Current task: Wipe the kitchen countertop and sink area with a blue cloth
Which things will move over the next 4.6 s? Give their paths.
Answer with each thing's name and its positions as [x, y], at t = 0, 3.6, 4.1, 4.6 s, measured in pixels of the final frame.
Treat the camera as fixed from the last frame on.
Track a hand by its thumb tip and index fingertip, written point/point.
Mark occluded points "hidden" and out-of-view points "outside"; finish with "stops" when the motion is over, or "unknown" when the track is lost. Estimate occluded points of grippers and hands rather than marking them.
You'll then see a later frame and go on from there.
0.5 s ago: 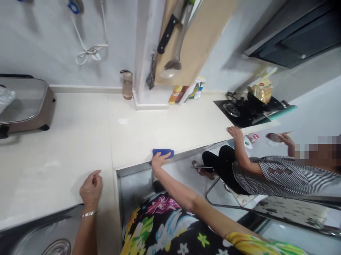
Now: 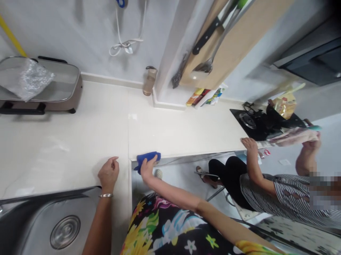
blue cloth: [148, 159] outside outside outside
left hand: [114, 162]/[116, 158] outside unknown
right hand: [137, 160]/[144, 151] outside outside outside

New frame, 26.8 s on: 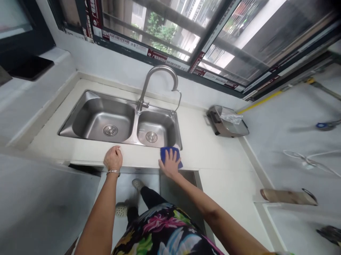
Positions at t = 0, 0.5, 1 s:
blue cloth: [170, 157] [151, 162] [134, 162]
right hand: [160, 161]/[166, 151] [149, 175]/[141, 167] [133, 177]/[125, 176]

